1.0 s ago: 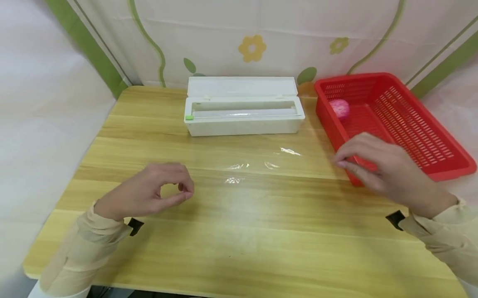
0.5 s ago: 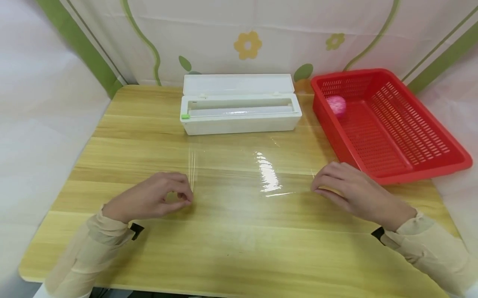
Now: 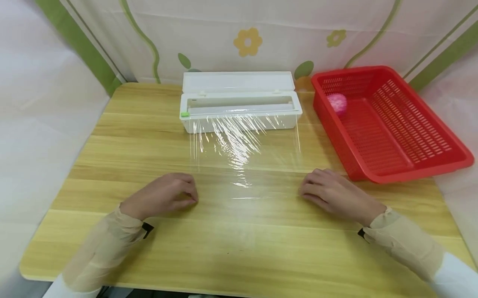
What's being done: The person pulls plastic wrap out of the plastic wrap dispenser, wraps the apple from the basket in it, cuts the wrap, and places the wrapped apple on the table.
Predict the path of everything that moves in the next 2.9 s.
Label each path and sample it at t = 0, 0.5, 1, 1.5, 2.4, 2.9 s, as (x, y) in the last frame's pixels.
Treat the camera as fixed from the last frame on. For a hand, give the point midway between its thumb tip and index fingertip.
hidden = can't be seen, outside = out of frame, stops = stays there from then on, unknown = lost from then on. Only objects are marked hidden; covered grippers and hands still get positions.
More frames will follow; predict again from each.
left hand: (193, 205) (197, 200) (197, 197) (196, 196) (192, 184) (178, 122)
right hand: (302, 197) (300, 195) (301, 194) (303, 195) (311, 195) (304, 184)

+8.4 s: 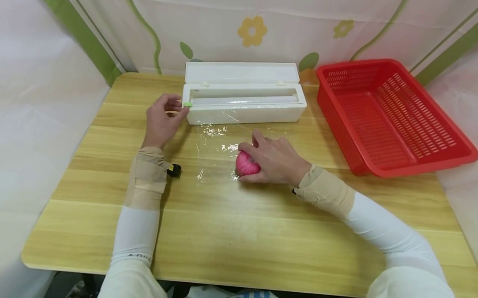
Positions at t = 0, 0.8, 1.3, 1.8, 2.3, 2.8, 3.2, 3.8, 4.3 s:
clear plastic wrap sheet: (237, 149) (237, 149) (237, 149) (249, 146) (249, 146) (247, 146) (243, 148) (243, 143) (236, 135)
left hand: (183, 102) (226, 132) (244, 152) (243, 162) (248, 162) stops
right hand: (239, 165) (284, 149) (307, 174) (306, 179) (305, 179) (308, 172) (305, 160) (286, 148) (264, 142)

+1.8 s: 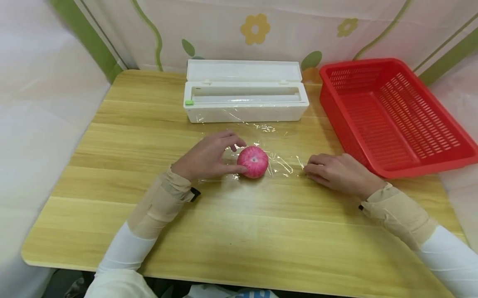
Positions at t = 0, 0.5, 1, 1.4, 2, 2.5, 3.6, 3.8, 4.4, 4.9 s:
clear plastic wrap sheet: (254, 143) (254, 144) (252, 143) (252, 143) (249, 139) (241, 132) (228, 126) stops
left hand: (245, 161) (250, 161) (250, 161) (250, 161) (251, 162) (252, 162) (251, 154) (250, 150) (249, 162) (252, 162)
right hand: (308, 179) (307, 178) (310, 171) (308, 159) (289, 147) (267, 141) (250, 146) (249, 150) (246, 149) (245, 147)

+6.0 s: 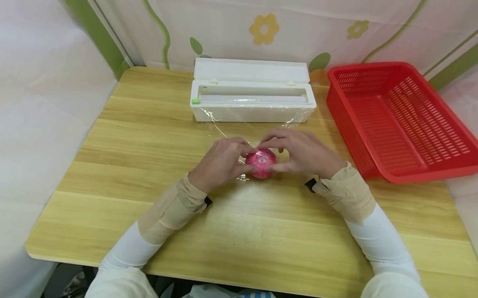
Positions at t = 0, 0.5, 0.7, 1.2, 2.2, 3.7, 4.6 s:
clear plastic wrap sheet: (252, 133) (252, 133) (251, 133) (246, 140) (244, 141) (253, 126) (257, 124)
left hand: (257, 163) (256, 163) (250, 167) (210, 171) (207, 184) (263, 150) (270, 151)
right hand: (262, 160) (258, 162) (258, 162) (259, 162) (259, 163) (263, 147) (266, 143)

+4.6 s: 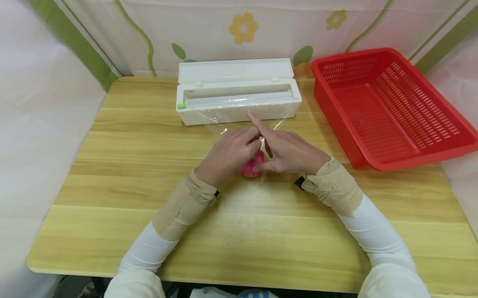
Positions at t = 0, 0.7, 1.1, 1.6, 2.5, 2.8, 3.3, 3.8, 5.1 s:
pink apple: (252, 162) (252, 162) (251, 161) (249, 159) (245, 151) (245, 146) (245, 143) (246, 140) (243, 131)
clear plastic wrap sheet: (240, 123) (240, 124) (240, 127) (242, 127) (241, 125) (241, 122) (242, 120) (242, 118) (240, 113)
left hand: (257, 149) (257, 151) (256, 158) (253, 162) (243, 154) (243, 148) (244, 143) (243, 142) (241, 133)
right hand: (251, 142) (250, 143) (249, 144) (249, 160) (249, 154) (249, 150) (248, 145) (249, 142) (247, 128)

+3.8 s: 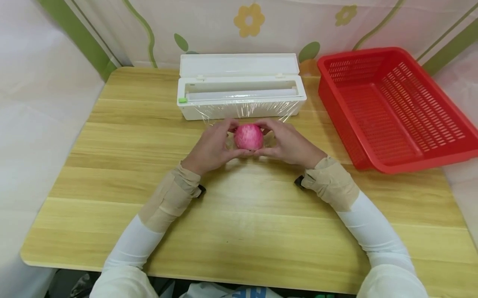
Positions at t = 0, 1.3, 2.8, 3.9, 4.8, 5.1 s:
pink apple: (249, 138) (246, 128) (246, 121) (246, 117) (248, 114) (250, 114)
clear plastic wrap sheet: (246, 116) (243, 110) (243, 105) (239, 101) (240, 100) (243, 97)
left hand: (246, 140) (244, 131) (244, 122) (244, 116) (244, 118) (250, 117)
right hand: (252, 140) (250, 126) (250, 125) (253, 118) stops

